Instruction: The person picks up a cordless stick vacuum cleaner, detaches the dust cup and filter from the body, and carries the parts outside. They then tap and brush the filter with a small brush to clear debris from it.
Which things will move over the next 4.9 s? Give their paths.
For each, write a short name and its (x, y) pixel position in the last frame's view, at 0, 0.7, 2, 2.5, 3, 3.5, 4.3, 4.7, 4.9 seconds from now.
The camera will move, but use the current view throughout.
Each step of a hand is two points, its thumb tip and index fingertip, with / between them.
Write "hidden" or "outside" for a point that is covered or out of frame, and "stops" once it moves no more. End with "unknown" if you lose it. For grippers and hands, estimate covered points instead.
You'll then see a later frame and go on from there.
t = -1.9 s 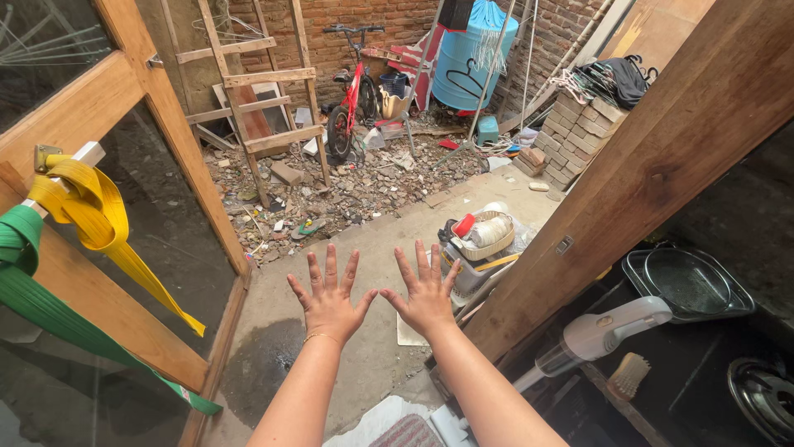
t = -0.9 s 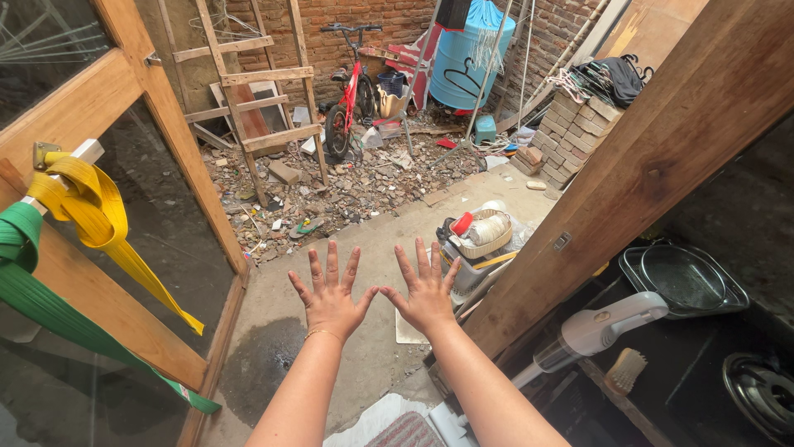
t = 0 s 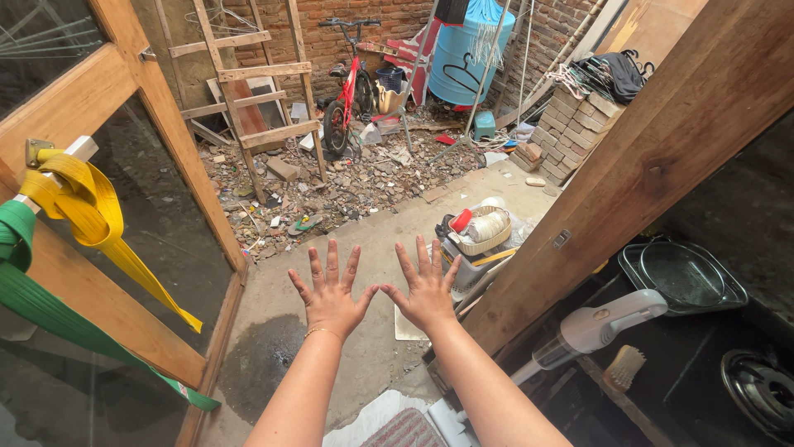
white vacuum motor body with handle: (605, 320) (605, 320) (588, 327) (584, 328) (579, 344) (534, 361) (476, 314) (481, 316) (499, 332)
clear dust cup with white wand and floor head: (552, 353) (552, 353) (552, 353) (552, 353) (542, 366) (503, 382) (445, 342) (426, 318) (431, 311)
left hand: (376, 287)/(357, 248) (394, 293)/(377, 251) (475, 360)/(464, 351) (478, 381)/(470, 369) (468, 381)/(459, 367) (443, 385)/(433, 368) (430, 394)/(421, 393) (411, 323)/(424, 339) (409, 299)/(442, 299)
right hand: (382, 289)/(398, 246) (400, 294)/(418, 251) (597, 329)/(598, 307) (590, 321)/(592, 309) (583, 340)/(585, 331) (550, 359)/(535, 346) (496, 309)/(499, 287) (506, 329)/(521, 306) (530, 357)/(552, 333)

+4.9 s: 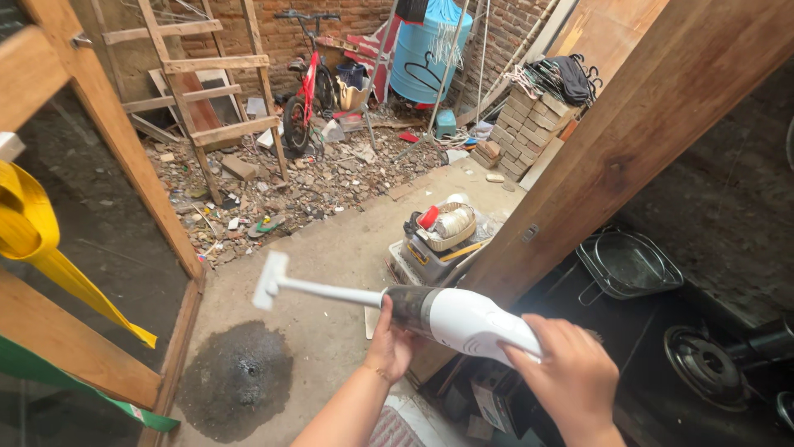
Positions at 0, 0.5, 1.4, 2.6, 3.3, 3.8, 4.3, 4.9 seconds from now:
white vacuum motor body with handle: (478, 325) (493, 378) (454, 386) (435, 382) (432, 374) (431, 365) (431, 365) (428, 359)
clear dust cup with white wand and floor head: (409, 309) (429, 320) (405, 320) (392, 316) (389, 310) (390, 308) (386, 305) (383, 301)
left hand: (384, 298)/(417, 296) (406, 286)/(422, 286) (397, 291)/(388, 284) (379, 288)/(382, 280) (377, 279)/(372, 273) (377, 277)/(368, 268) (374, 278)/(364, 270) (371, 274)/(363, 268)
right hand: (507, 347)/(527, 322) (511, 417)/(538, 404) (462, 428)/(458, 423) (440, 422)/(438, 411) (439, 412)/(436, 404) (437, 402)/(437, 381) (438, 399)/(437, 391) (433, 390)/(433, 384)

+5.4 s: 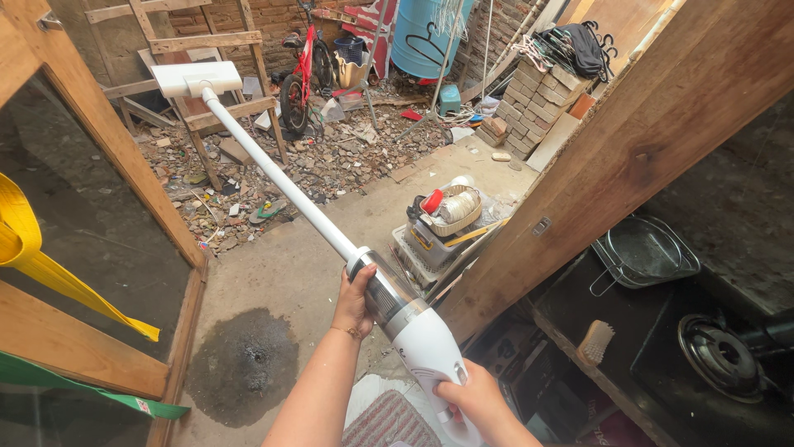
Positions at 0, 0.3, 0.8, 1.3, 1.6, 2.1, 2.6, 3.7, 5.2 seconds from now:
white vacuum motor body with handle: (433, 354) (433, 355) (436, 358) (436, 362) (439, 361) (438, 351) (440, 349) (444, 354) (462, 363)
left hand: (373, 267)/(364, 259) (373, 268)/(364, 260) (375, 270)/(366, 260) (376, 271)/(367, 260) (376, 270)/(368, 260) (372, 261)/(364, 253) (375, 256)/(368, 245) (370, 259)/(362, 251) (360, 271)/(376, 273)
right hand: (439, 389)/(438, 380) (439, 391)/(438, 381) (444, 399)/(438, 389) (446, 404)/(443, 391) (447, 402)/(442, 389) (449, 385)/(444, 373) (449, 384)/(443, 371) (454, 394)/(450, 383) (465, 405)/(464, 389)

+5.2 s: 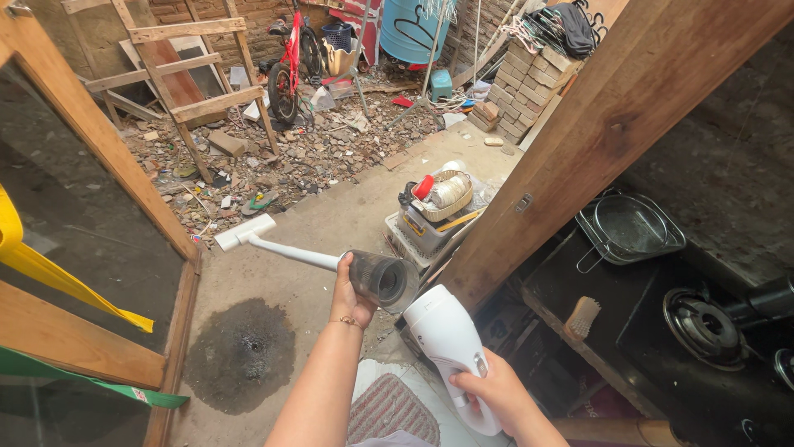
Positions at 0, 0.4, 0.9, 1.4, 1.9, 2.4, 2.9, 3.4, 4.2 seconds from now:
white vacuum motor body with handle: (450, 341) (468, 343) (476, 334) (473, 332) (485, 331) (511, 333) (556, 315) (574, 286) (566, 275)
clear dust cup with white wand and floor head: (372, 276) (380, 277) (384, 275) (388, 278) (394, 283) (397, 284) (398, 286) (393, 291) (390, 291)
left hand: (348, 255)/(365, 257) (351, 256)/(365, 258) (355, 257)/(377, 256) (359, 263)/(383, 261) (365, 272)/(390, 267) (369, 273)/(393, 270) (370, 277)/(395, 273) (363, 279)/(384, 279) (361, 281)/(385, 280)
right hand: (453, 381)/(453, 367) (471, 379)/(472, 367) (479, 371)/(479, 358) (480, 376)/(478, 352) (495, 376)/(493, 358) (522, 371)/(520, 359) (557, 334)/(554, 333) (586, 305)/(596, 288) (582, 271)/(571, 253)

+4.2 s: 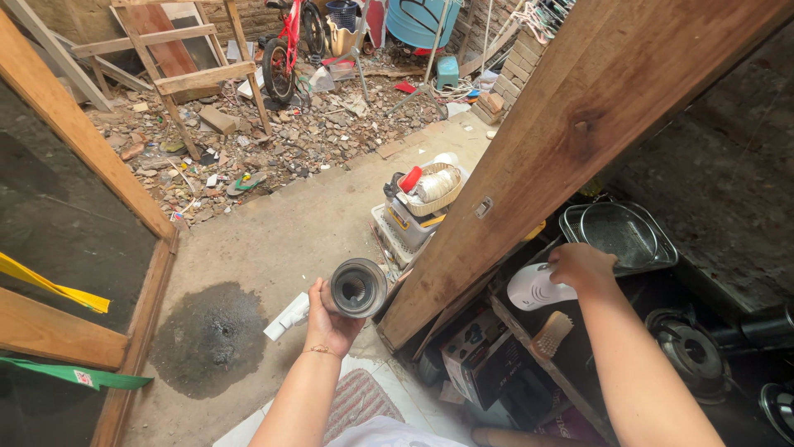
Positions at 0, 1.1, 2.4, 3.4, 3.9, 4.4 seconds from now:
white vacuum motor body with handle: (543, 286) (536, 289) (568, 224) (537, 291) stops
right hand: (560, 282)/(551, 262) (556, 290)/(547, 269) (591, 222)/(583, 194) (553, 289)/(548, 267) stops

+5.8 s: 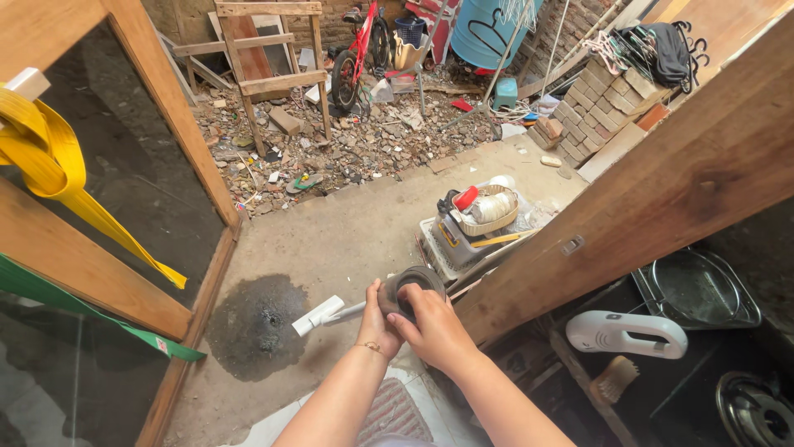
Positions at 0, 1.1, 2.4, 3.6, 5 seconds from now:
clear dust cup with white wand and floor head: (397, 293) (377, 295) (358, 272) (394, 200) (371, 99)
gray pleated vacuum filter: (417, 287) (394, 291) (360, 259) (447, 165) (452, 119)
left hand: (374, 279)/(397, 280) (354, 280)/(381, 287) (333, 255)/(358, 262) (364, 187)/(380, 197) (348, 83)/(356, 90)
right hand: (390, 319)/(401, 295) (364, 316)/(377, 297) (361, 270)/(369, 261) (471, 161)/(470, 159) (471, 117)/(471, 118)

